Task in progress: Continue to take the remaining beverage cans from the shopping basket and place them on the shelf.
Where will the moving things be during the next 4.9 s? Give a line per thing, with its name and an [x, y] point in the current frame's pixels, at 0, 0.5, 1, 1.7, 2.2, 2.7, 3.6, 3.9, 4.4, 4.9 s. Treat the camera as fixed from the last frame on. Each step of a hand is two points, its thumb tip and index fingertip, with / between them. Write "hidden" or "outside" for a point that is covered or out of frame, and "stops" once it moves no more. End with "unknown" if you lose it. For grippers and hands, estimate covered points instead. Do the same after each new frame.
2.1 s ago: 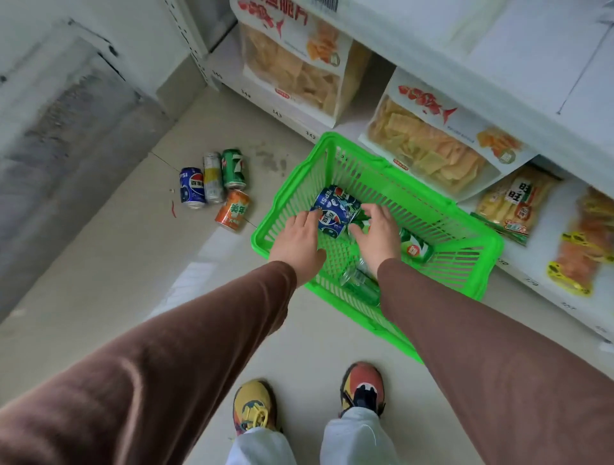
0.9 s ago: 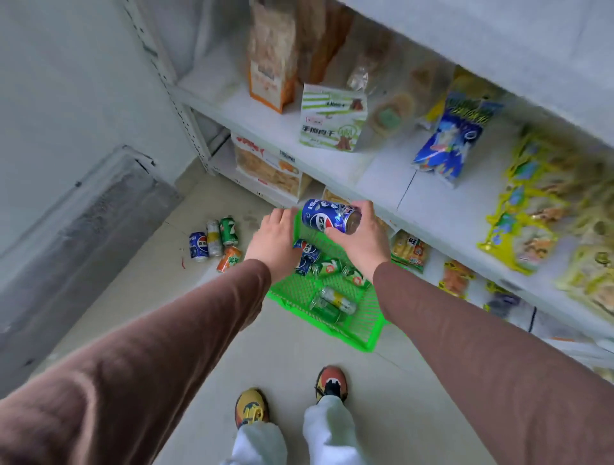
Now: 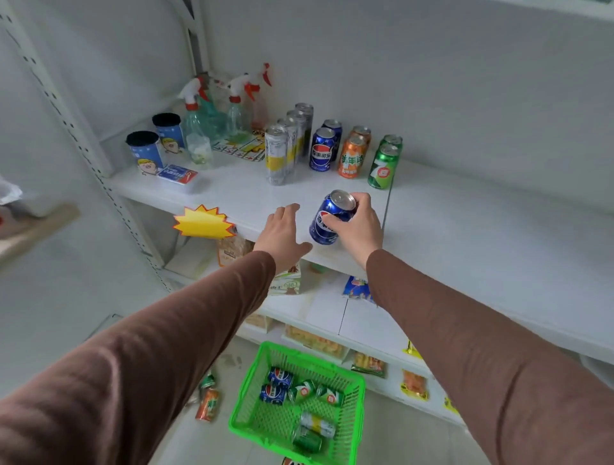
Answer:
blue Pepsi can: [332, 217] [319, 176] [313, 160] [315, 155] stops
blue Pepsi can: [272, 394] [272, 394] [272, 394] [272, 394] [272, 394] [272, 394] [272, 394] [267, 402] [277, 387] [272, 330]
left hand: [309, 242]/[296, 204] [304, 209]/[292, 179] [302, 196]/[294, 170] [296, 206]/[289, 178] [268, 263]/[263, 234] [249, 382]/[241, 351] [265, 411]/[258, 391] [262, 412]/[257, 393] [263, 412]/[255, 389] [262, 367]/[249, 329]
right hand: [323, 214]/[346, 199] [310, 181]/[330, 158] [307, 175]/[322, 164] [311, 182]/[324, 168] [288, 254]/[286, 242] [287, 363]/[284, 353] [279, 396]/[276, 386] [270, 410]/[275, 396] [273, 401]/[283, 392] [262, 348]/[277, 332]

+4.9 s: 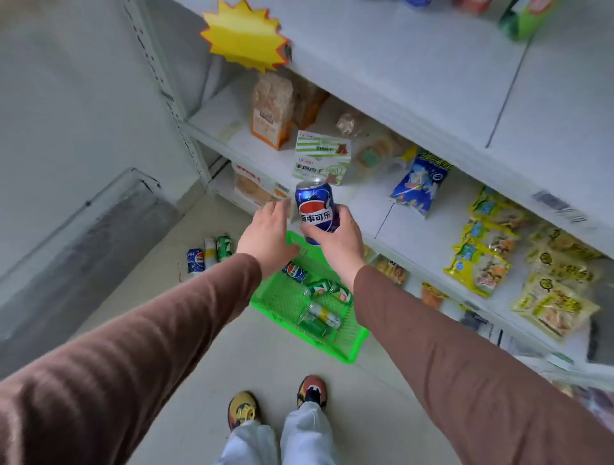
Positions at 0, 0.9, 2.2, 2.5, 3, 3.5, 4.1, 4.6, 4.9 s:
blue Pepsi can: [316, 208] [441, 14] outside stops
left hand: [297, 247]/[287, 200] [383, 62]/outside [379, 21]/outside [371, 41]/outside [359, 157]/[356, 103] [288, 282]/[280, 246] [287, 291]/[281, 269] stops
right hand: [301, 225]/[321, 212] [408, 31]/[438, 23] outside [400, 7]/outside [403, 142]/[410, 118] [334, 264]/[334, 253] [299, 277]/[303, 266] [292, 281]/[298, 268] [291, 280]/[300, 272]

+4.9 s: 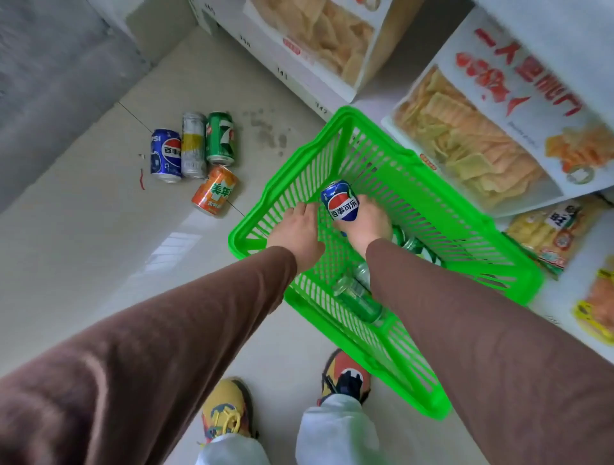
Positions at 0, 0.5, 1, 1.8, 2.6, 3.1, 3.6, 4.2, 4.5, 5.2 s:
green 7UP can: [396, 236] [396, 236] [396, 236] [396, 236] [396, 236] [396, 236] [396, 236] [396, 236] [396, 236] [375, 237]

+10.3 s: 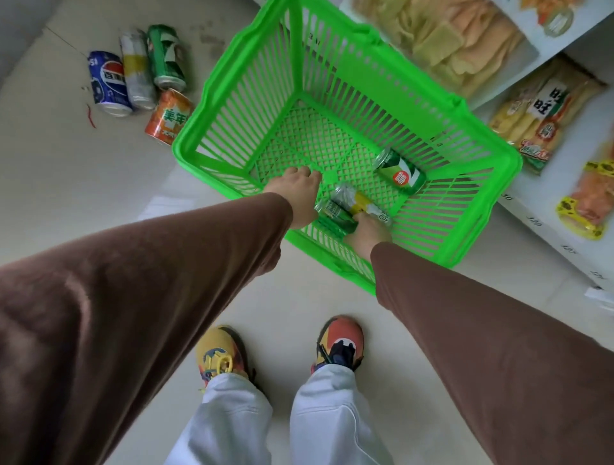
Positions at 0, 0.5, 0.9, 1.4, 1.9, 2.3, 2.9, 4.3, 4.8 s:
green 7UP can: [337, 218] [335, 211] [395, 123] hidden hidden hidden hidden hidden hidden
left hand: [314, 208]/[314, 175] [312, 199]/[313, 168] [339, 148]/[340, 69] unknown
right hand: [348, 233]/[355, 215] [327, 229]/[348, 217] [375, 148]/[421, 127] unknown

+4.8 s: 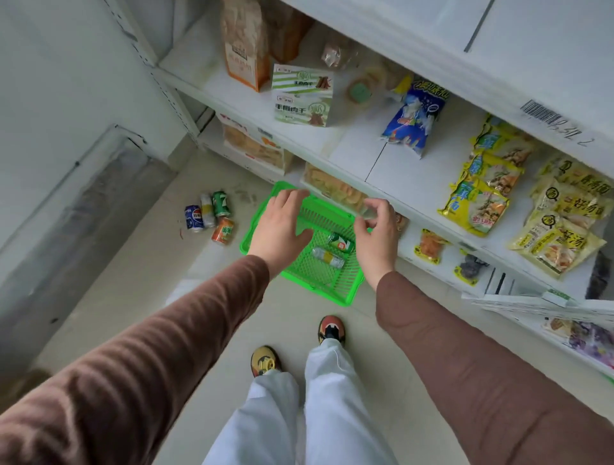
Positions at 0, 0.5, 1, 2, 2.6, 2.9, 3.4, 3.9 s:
slim silver and yellow can: [328, 257] [328, 257] [324, 255] [328, 191] outside outside outside outside
left hand: [308, 232]/[305, 194] [307, 262]/[304, 239] [306, 260]/[303, 242] [303, 216]/[297, 173] [341, 12]/outside outside outside outside
right hand: [361, 219]/[365, 205] [332, 255]/[336, 243] [333, 264]/[334, 252] [329, 203]/[347, 180] outside outside outside outside

